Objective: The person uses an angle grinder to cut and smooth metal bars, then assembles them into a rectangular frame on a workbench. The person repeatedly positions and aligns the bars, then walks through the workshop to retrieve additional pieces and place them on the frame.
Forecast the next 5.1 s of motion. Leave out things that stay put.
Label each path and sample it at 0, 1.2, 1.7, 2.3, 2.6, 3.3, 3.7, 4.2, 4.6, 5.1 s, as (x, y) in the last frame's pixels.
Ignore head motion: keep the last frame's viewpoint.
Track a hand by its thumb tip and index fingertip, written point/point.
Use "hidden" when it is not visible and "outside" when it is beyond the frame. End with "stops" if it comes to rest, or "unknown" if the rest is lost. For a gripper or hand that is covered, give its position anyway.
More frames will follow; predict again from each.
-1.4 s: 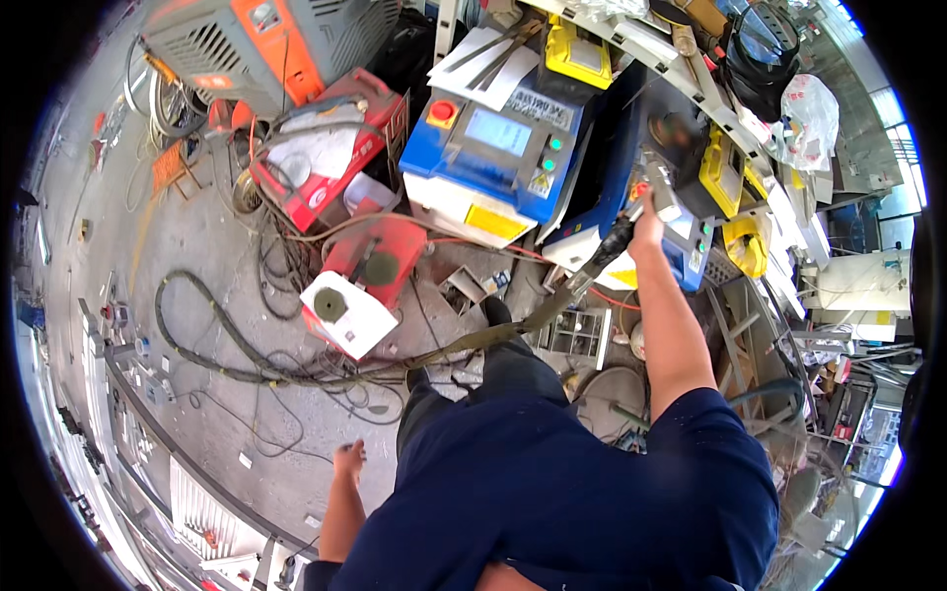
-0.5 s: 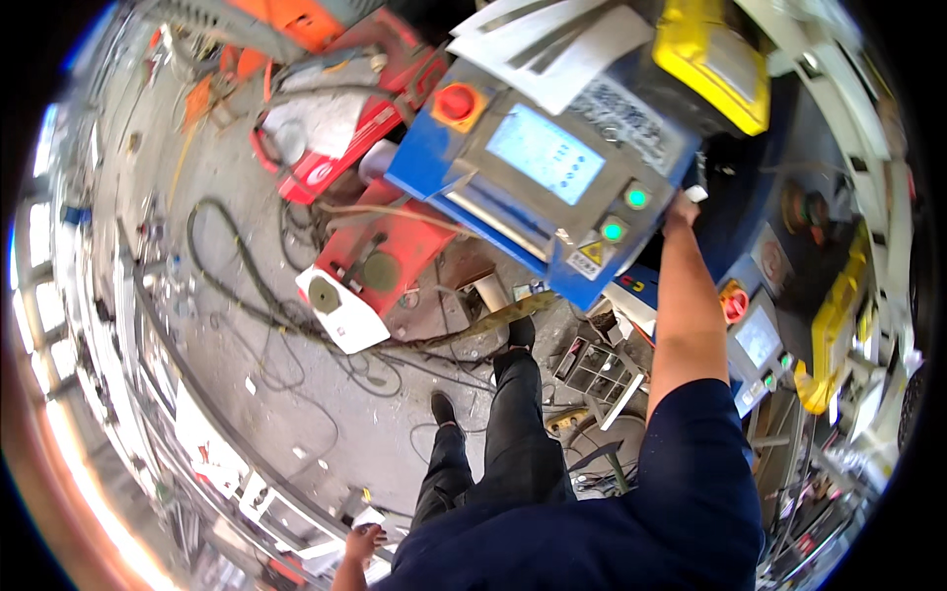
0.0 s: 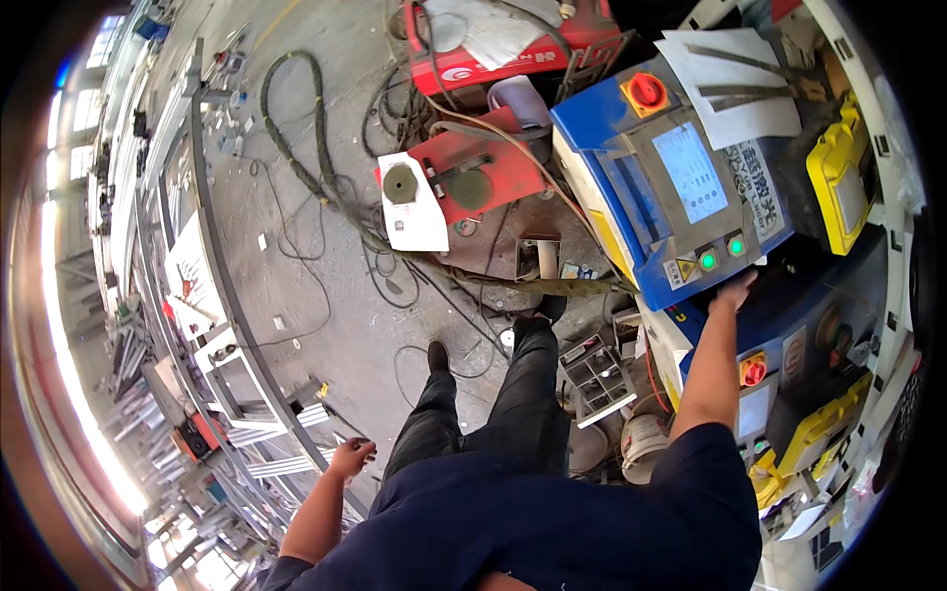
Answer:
left hand: (372, 446)/(372, 445) (397, 485)/(403, 486) (368, 479)/(377, 482) (307, 453)/(322, 458) (305, 445)/(318, 447) (281, 482)/(290, 487) (293, 497)/(302, 503) (273, 448)/(279, 451) (269, 426)/(275, 428) (274, 427)/(276, 426)
right hand: (751, 267)/(741, 270) (338, 351)/(346, 331) (251, 311)/(257, 299) (251, 329)/(257, 318) (265, 335)/(272, 330) (240, 340)/(248, 335) (245, 343)/(253, 338) (290, 433)/(291, 430) (265, 430)/(272, 427) (278, 444)/(286, 442)

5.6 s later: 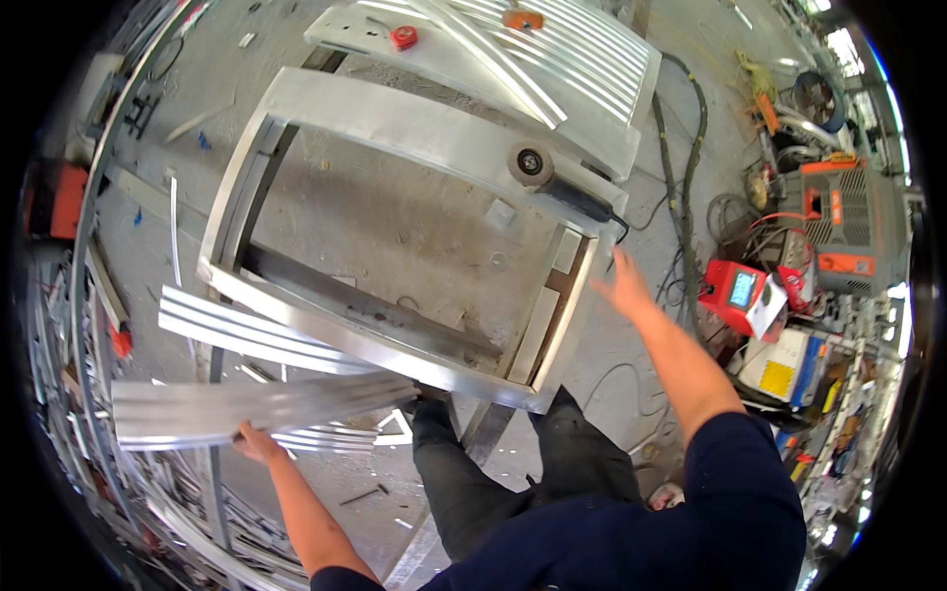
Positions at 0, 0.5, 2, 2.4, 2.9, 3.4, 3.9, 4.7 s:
ribbed aluminium panel: (259, 409) (317, 263) (525, 275) (521, 280) (489, 301) stops
angle grinder: (559, 182) (586, 227) (740, 339) (731, 347) (727, 340) (719, 339) (738, 327) (767, 303)
left hand: (239, 418)/(243, 424) (360, 329)/(331, 312) (547, 297)/(542, 270) (558, 299)/(545, 264) (684, 406)/(664, 389) (671, 412)/(668, 359) (671, 413)/(666, 375) (545, 413)/(516, 389)
right hand: (593, 285)/(613, 247) (577, 263)/(585, 237) (711, 354)/(698, 341) (704, 360)/(690, 349) (719, 348)/(697, 332) (699, 328)/(685, 330) (717, 315)/(707, 318) (741, 291)/(741, 288)

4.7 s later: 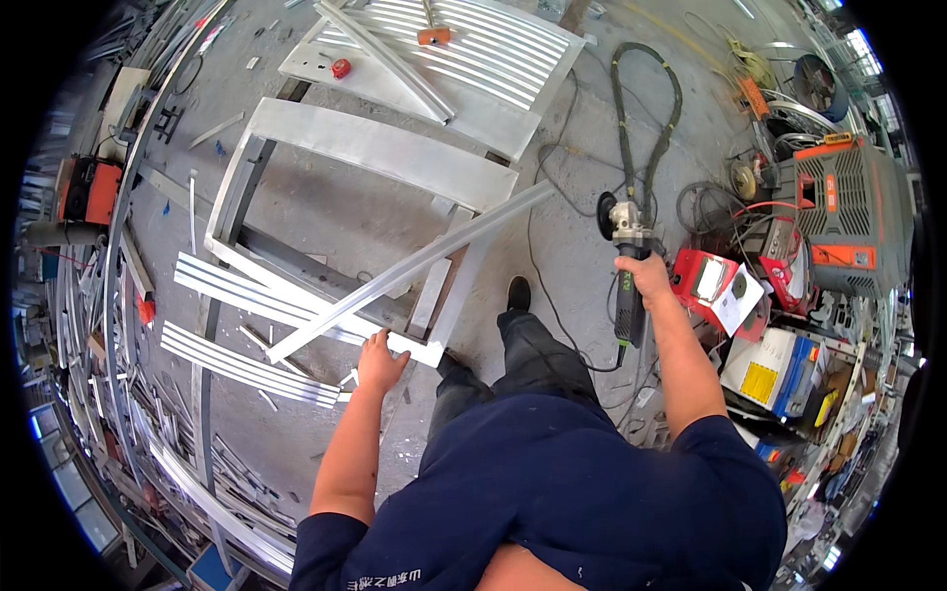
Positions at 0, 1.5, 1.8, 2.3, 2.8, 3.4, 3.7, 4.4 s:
ribbed aluminium panel: (402, 272) (426, 280) stops
angle grinder: (629, 266) (599, 247) stops
left hand: (406, 354)/(385, 330) (453, 255)/(451, 246) stops
right hand: (618, 260)/(624, 258) (587, 245)/(595, 242) (589, 240)/(596, 238) (593, 241)/(601, 238) (591, 234)/(598, 231) (587, 238)/(594, 234) stops

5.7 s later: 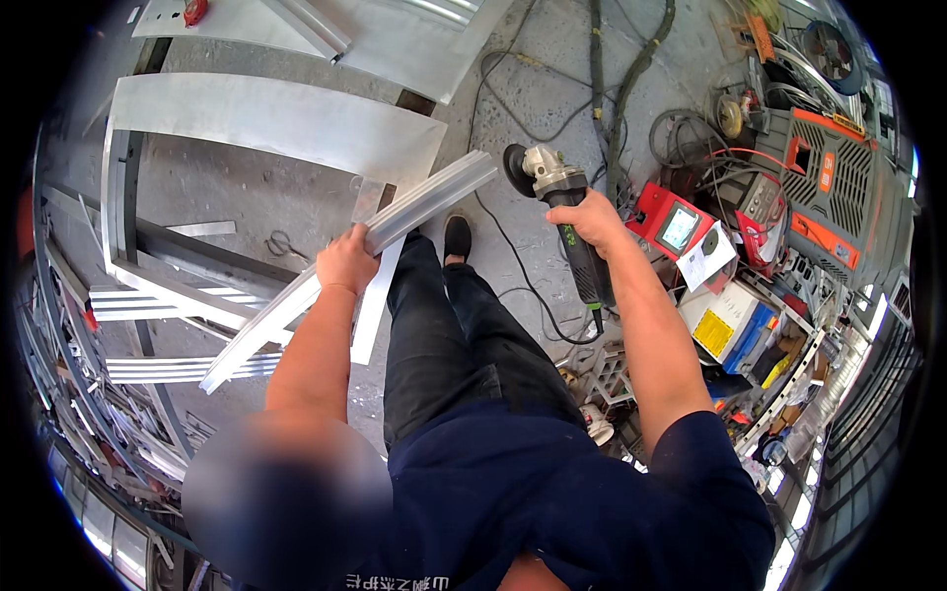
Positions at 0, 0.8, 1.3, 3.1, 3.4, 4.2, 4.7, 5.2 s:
ribbed aluminium panel: (345, 262) (345, 262) (345, 260) (335, 259) (295, 204) (311, 256) (324, 260) (330, 256)
angle grinder: (570, 219) (561, 216) (559, 218) (596, 265) (603, 264) (617, 273) (615, 258) (575, 241)
left hand: (367, 246)/(362, 238) (366, 246)/(362, 235) (368, 248)/(362, 234) (314, 294)/(307, 265) (264, 282)/(248, 263) (238, 304)/(252, 292) (264, 302)/(276, 306) (387, 223)/(367, 202)
right hand: (550, 215)/(560, 206) (540, 212)/(551, 204) (538, 214)/(548, 206) (583, 253)/(590, 249) (590, 254)/(596, 251) (608, 261)/(609, 261) (600, 250)/(606, 242) (557, 240)/(567, 228)

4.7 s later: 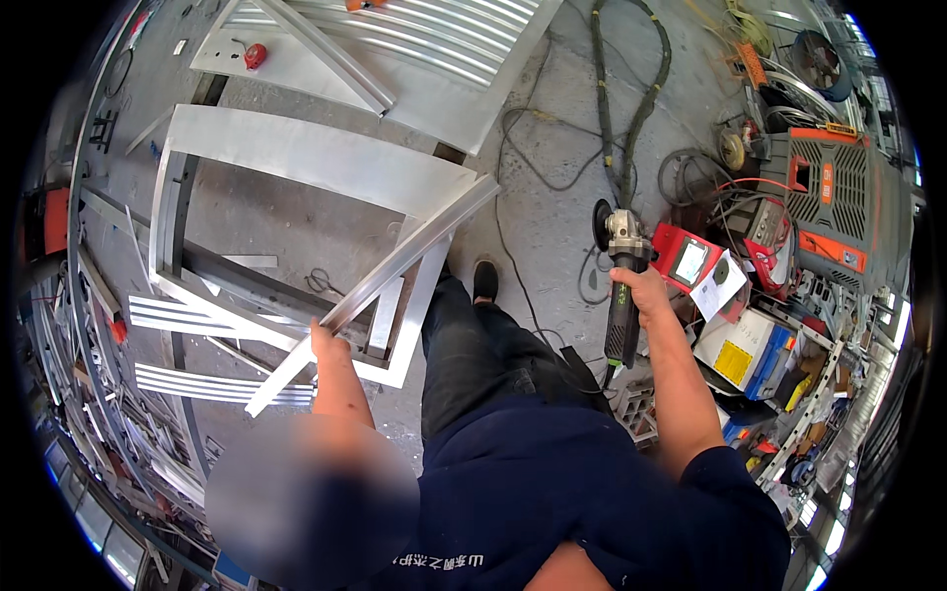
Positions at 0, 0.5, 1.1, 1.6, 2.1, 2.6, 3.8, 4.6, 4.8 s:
ribbed aluminium panel: (370, 288) (381, 278) (389, 272) stops
angle grinder: (626, 281) (592, 268) (564, 241) (570, 236) (568, 235) (569, 233) (570, 231) (566, 214) (564, 215)
left hand: (311, 317)/(321, 325) (433, 254)/(416, 235) (430, 255)/(418, 246) (426, 255)/(414, 245) (429, 255)/(413, 243) (425, 254)/(415, 248) stops
right hand: (613, 273)/(618, 268) (576, 266)/(586, 258) (550, 244)/(559, 236) (559, 242)/(565, 227) (559, 240)/(564, 226) (559, 241)/(567, 225) (560, 238)/(568, 227) (555, 221)/(561, 209) (553, 219)/(556, 206)

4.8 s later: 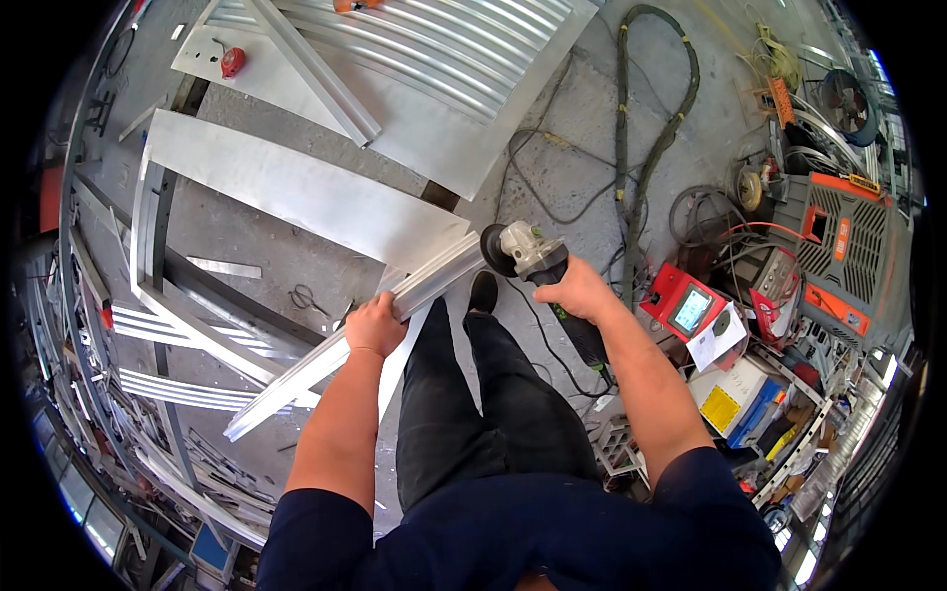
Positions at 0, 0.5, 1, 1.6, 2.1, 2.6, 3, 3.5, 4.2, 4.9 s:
ribbed aluminium panel: (360, 328) (358, 328) (359, 327) (360, 329) (358, 330) (358, 328) (352, 330) (322, 294) (304, 206) (314, 206)
angle grinder: (553, 285) (553, 286) (553, 291) (550, 289) (558, 290) (553, 301) (588, 311) (610, 313) (617, 332) (615, 320)
narrow aluminium bar: (306, 65) (306, 65) (306, 65) (306, 65) (306, 65) (306, 65) (306, 65) (306, 65) (306, 65) (287, 68)
left hand: (395, 311)/(388, 306) (393, 312)/(386, 305) (394, 311)/(386, 305) (395, 310)/(386, 305) (396, 312)/(384, 298) (396, 312)/(384, 298) (387, 325)/(377, 302) (259, 317)/(261, 307) (266, 174)/(274, 169) (327, 85)/(322, 99)
right hand: (539, 293)/(546, 271) (540, 295)/(548, 276) (540, 300)/(550, 276) (540, 297)/(552, 271) (550, 297)/(561, 275) (543, 310)/(552, 291) (573, 315)/(585, 297) (596, 311)/(606, 294) (606, 330)/(618, 317) (605, 318)/(617, 309)

